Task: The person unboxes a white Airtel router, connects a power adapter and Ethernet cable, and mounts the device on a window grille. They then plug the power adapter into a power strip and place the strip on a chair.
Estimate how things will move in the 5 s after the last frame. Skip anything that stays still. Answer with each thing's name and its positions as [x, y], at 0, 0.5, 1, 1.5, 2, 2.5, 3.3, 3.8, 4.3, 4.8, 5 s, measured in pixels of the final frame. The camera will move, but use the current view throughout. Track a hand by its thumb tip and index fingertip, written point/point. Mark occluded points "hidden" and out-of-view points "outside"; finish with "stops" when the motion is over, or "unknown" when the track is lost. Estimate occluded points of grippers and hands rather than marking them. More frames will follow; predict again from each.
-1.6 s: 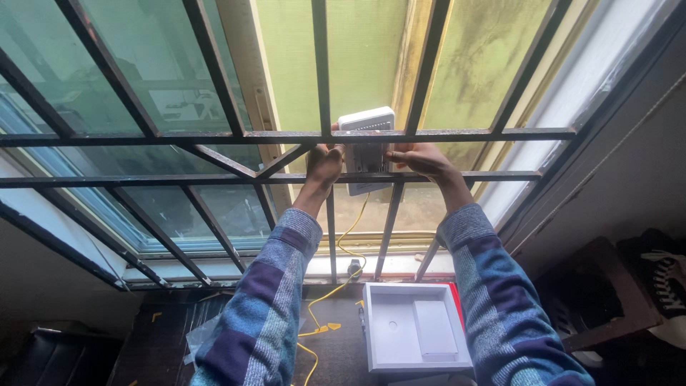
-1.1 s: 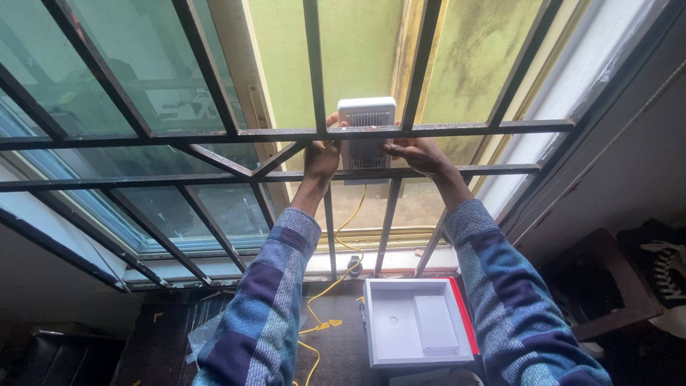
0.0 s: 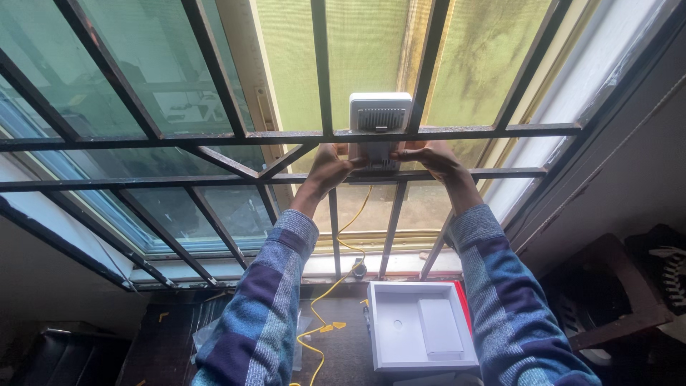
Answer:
white vented outdoor antenna unit: [378, 135] [379, 133] [381, 135] [383, 136] [383, 125] [419, 120] [416, 124] [417, 128] [418, 126] [432, 136] [432, 136]
yellow Ethernet cable: [332, 287] [331, 286] [332, 288] [331, 288] [332, 284] [355, 271] [354, 268] [356, 270] [353, 270] [344, 276] [344, 276]
left hand: [369, 162]/[366, 150] [367, 164]/[355, 143] [367, 164]/[366, 153] [374, 166]/[371, 150] [373, 147]/[370, 138] [406, 139]/[398, 118] [402, 155]/[398, 144] [402, 155]/[402, 143] [396, 158]/[395, 128] [374, 220]/[374, 172] [367, 299]/[367, 257]
right hand: [394, 160]/[394, 136] [396, 162]/[394, 140] [399, 165]/[396, 143] [398, 166]/[395, 141] [397, 149]/[396, 132] [426, 143]/[430, 120] [425, 154]/[427, 134] [428, 157]/[431, 132] [430, 151]/[439, 115] [448, 218]/[460, 179] [434, 280]/[433, 241]

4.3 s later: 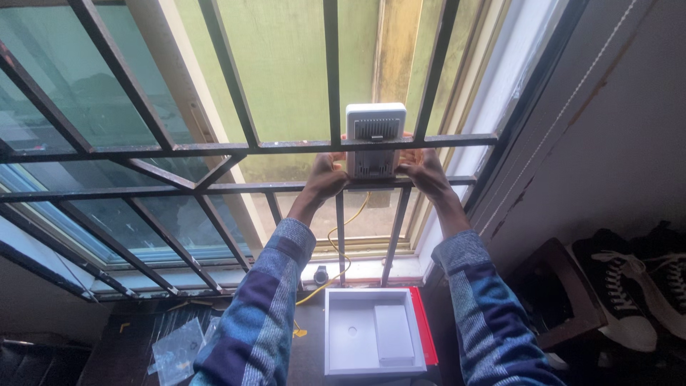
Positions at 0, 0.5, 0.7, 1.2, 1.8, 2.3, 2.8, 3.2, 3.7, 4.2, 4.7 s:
white vented outdoor antenna unit: [374, 144] [384, 155] [384, 155] [384, 155] [384, 155] [384, 155] [384, 155] hidden hidden hidden hidden
yellow Ethernet cable: [327, 283] [318, 289] [318, 289] [318, 289] [318, 289] [318, 289] [299, 316] [291, 328] [267, 355] stops
left hand: [355, 175]/[354, 145] [327, 241]/[326, 192] [316, 324]/[317, 280] outside/[277, 379] outside outside outside outside outside outside outside
right hand: [387, 168]/[398, 132] [401, 238]/[412, 199] [384, 303]/[385, 262] outside outside/[293, 382] [293, 324]/[317, 298] [286, 334]/[295, 304] [291, 384]/[290, 364] outside outside outside

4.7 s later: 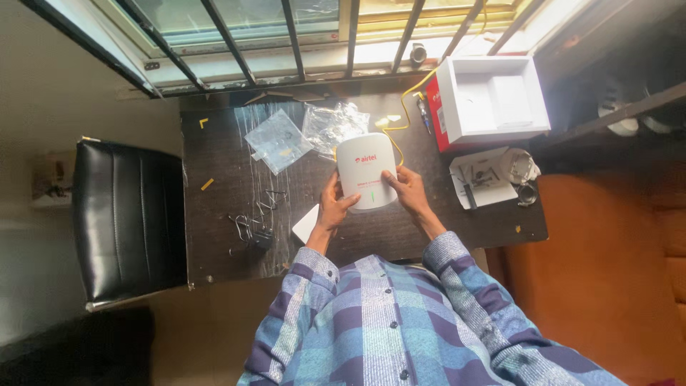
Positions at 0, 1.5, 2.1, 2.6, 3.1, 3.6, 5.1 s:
white Airtel router: [367, 172] [369, 169] [368, 168] [370, 171] [370, 170] [369, 172] [371, 200]
left hand: [359, 195]/[345, 164] [365, 190]/[349, 161] [364, 191]/[346, 162] [363, 192]/[346, 163] [359, 190]/[342, 168] [359, 195]/[343, 169] [326, 228]/[305, 203]
right hand: [384, 174]/[382, 169] [389, 177]/[385, 169] [391, 185]/[384, 168] [389, 184]/[386, 171] [388, 185]/[388, 172] [387, 190]/[388, 172] [383, 207]/[390, 183]

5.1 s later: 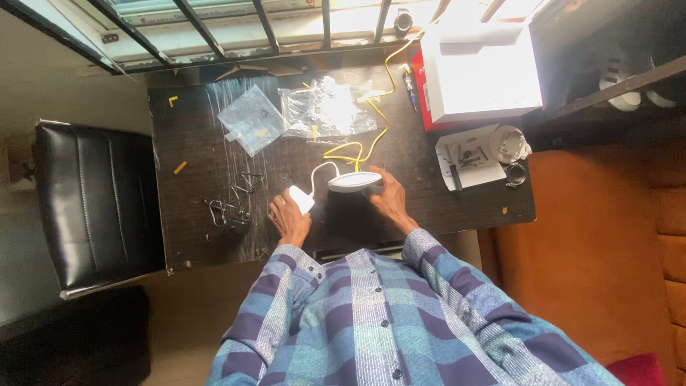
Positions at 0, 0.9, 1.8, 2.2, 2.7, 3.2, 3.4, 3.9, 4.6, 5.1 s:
black power adapter with cord: [236, 219] [236, 219] [219, 223] [252, 217] [349, 210] [422, 222] [425, 238] [370, 306] outside outside
left hand: [308, 213]/[286, 188] [279, 211]/[268, 204] [204, 257]/[196, 256] [198, 214]/[240, 198] [342, 196]/[343, 181] [411, 204]/[421, 194] [410, 223]/[416, 209] [340, 302]/[346, 289] outside outside
right hand: [365, 190]/[372, 166] [327, 225]/[328, 226] [215, 223]/[218, 211] [250, 235]/[238, 209] [346, 227]/[360, 181] [445, 203]/[447, 176] [438, 203]/[430, 201] [410, 290]/[374, 285] outside outside

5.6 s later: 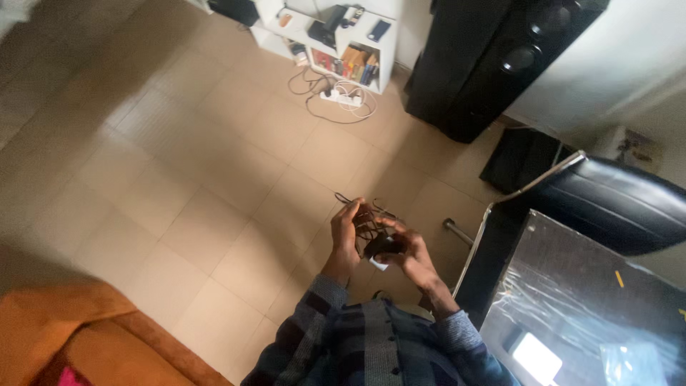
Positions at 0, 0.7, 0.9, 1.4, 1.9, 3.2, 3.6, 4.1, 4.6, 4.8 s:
black power adapter with cord: [383, 246] [395, 245] [403, 242] [388, 239] [468, 275] [546, 347] hidden hidden hidden hidden
left hand: [354, 203]/[363, 202] [378, 208]/[386, 207] [385, 209]/[391, 207] [356, 214]/[361, 215] [453, 237]/[462, 254] [470, 268]/[470, 266] [380, 234]/[392, 243] [316, 192]/[320, 202] [290, 88]/[294, 90] [296, 48]/[300, 50]
right hand: [379, 259]/[378, 224] [391, 253]/[390, 223] [403, 246]/[399, 233] [383, 250]/[393, 227] [446, 273]/[465, 261] [511, 300]/[503, 279] [405, 244]/[410, 222] [319, 163]/[317, 154] [302, 49]/[287, 57] [294, 17]/[288, 23]

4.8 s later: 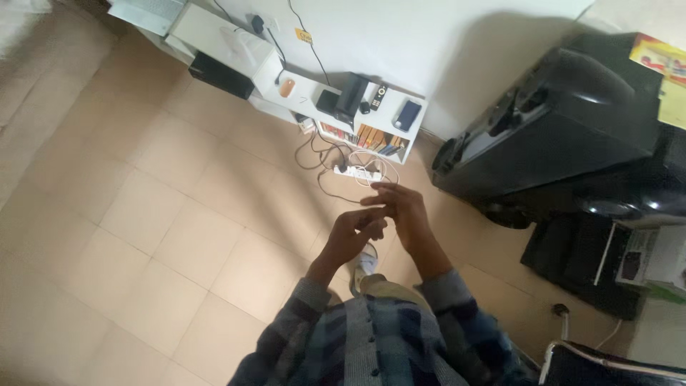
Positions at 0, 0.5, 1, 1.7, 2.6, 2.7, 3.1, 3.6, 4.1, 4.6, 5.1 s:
white power strip: [357, 173] [357, 173] [357, 173] [333, 33] [309, 46] [308, 45] [309, 41] [309, 42] [300, 22] [302, 22] [303, 29]
white charger plug with cable: hidden hidden [322, 8] hidden [316, 37] [316, 37] [318, 37] [320, 37] [351, 63] [353, 48] [361, 42]
left hand: [381, 224]/[384, 218] [323, 115]/[325, 116] [307, 53]/[308, 53] [318, 46]/[320, 46] [309, 35]/[311, 39] [308, 33]/[313, 39] [311, 27]/[315, 31] [311, 28]/[312, 36] [297, 19]/[294, 21] [296, 18]/[297, 22] [297, 21]/[298, 26]
right hand: [384, 190]/[373, 186] [380, 76]/[364, 74] [329, 51]/[330, 49] [325, 42]/[330, 32] [318, 34]/[320, 30] [318, 33]/[322, 30] [314, 35]/[321, 33] [315, 32]/[317, 29] [348, 62]/[353, 58] [352, 51]/[357, 46] [362, 44]/[367, 35]

